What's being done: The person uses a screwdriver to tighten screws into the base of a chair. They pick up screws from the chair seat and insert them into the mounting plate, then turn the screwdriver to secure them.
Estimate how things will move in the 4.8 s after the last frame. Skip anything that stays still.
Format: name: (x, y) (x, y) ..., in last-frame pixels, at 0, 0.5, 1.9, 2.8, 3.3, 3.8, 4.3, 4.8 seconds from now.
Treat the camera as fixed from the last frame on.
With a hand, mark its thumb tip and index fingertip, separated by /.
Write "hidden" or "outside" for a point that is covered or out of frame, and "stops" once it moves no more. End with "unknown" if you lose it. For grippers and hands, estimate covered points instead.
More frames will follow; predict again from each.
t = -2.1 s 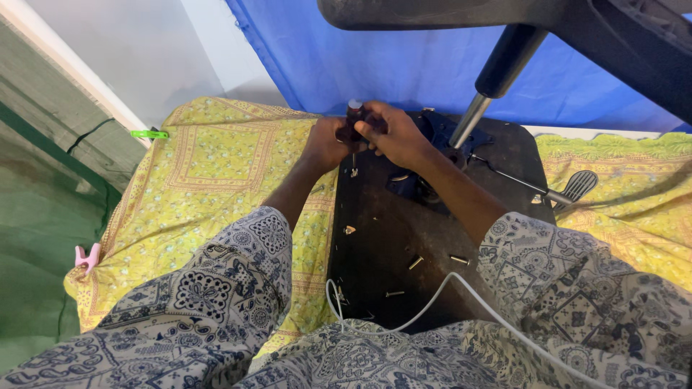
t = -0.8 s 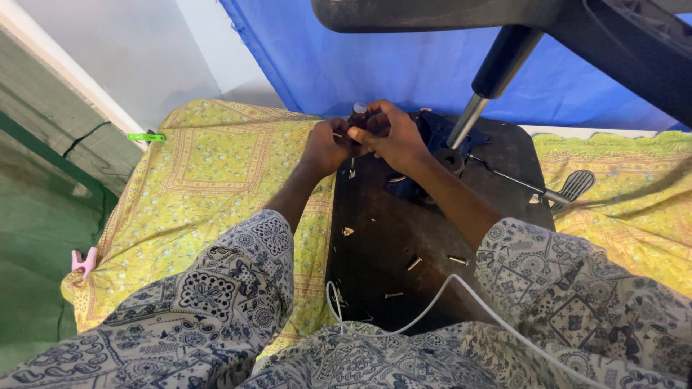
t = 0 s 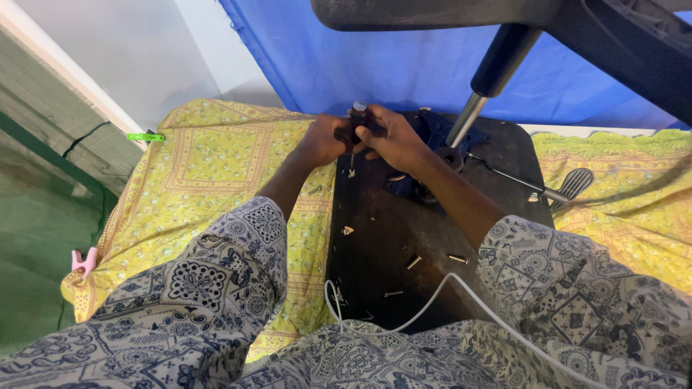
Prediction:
left hand: (357, 146)/(359, 138) (359, 146)/(349, 142) (360, 143)/(351, 131) (363, 145)/(347, 127) (361, 139)/(340, 127) (368, 141)/(354, 126) stops
right hand: (357, 131)/(355, 113) (357, 129)/(355, 113) (361, 122)/(361, 104) (355, 128)/(358, 108) (357, 119)/(366, 110) (362, 124)/(364, 97) (360, 127)/(367, 112) (358, 126)/(366, 105)

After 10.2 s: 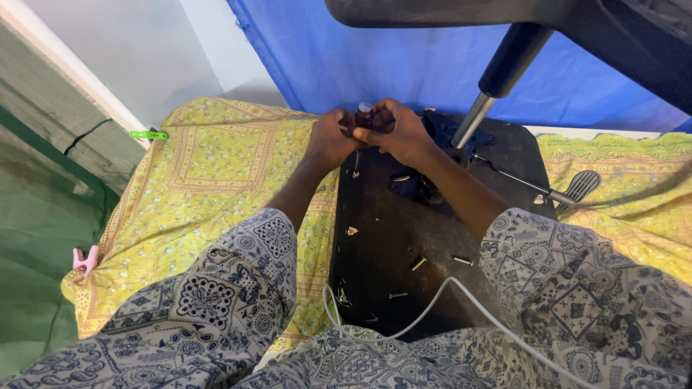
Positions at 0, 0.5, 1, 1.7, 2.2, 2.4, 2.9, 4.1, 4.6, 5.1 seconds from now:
left hand: (365, 142)/(353, 128) (368, 141)/(355, 128) (369, 141)/(357, 124) (364, 138)/(364, 113) (367, 139)/(363, 114) (361, 139)/(362, 112) (368, 138)/(366, 113) stops
right hand: (358, 133)/(370, 115) (357, 131)/(369, 114) (363, 131)/(371, 111) (363, 129)/(365, 106) (358, 130)/(368, 113) (365, 125)/(366, 110) (362, 125)/(370, 107) (363, 131)/(376, 113) (363, 135)/(372, 120) (376, 133)/(367, 116)

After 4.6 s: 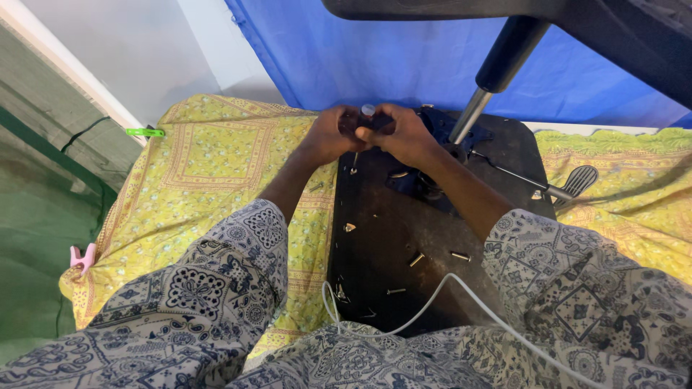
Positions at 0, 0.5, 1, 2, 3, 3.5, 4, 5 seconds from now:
right hand: (361, 135)/(370, 120) (374, 133)/(365, 116) (374, 128)/(375, 102) (362, 129)/(363, 105) (362, 126)/(370, 108) (361, 127)/(374, 109) (362, 124)/(374, 113) (357, 134)/(370, 112)

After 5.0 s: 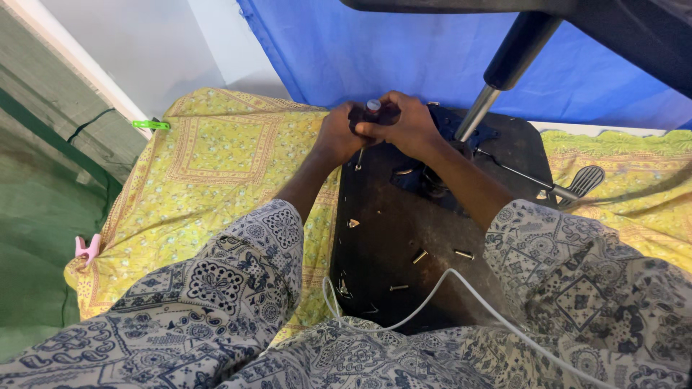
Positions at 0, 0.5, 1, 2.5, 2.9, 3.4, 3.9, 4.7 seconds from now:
right hand: (362, 130)/(375, 108) (365, 126)/(376, 108) (366, 126)/(372, 109) (364, 127)/(362, 99) (366, 127)/(377, 105) (362, 125)/(368, 108) (367, 129)/(367, 109) (366, 127)/(374, 102)

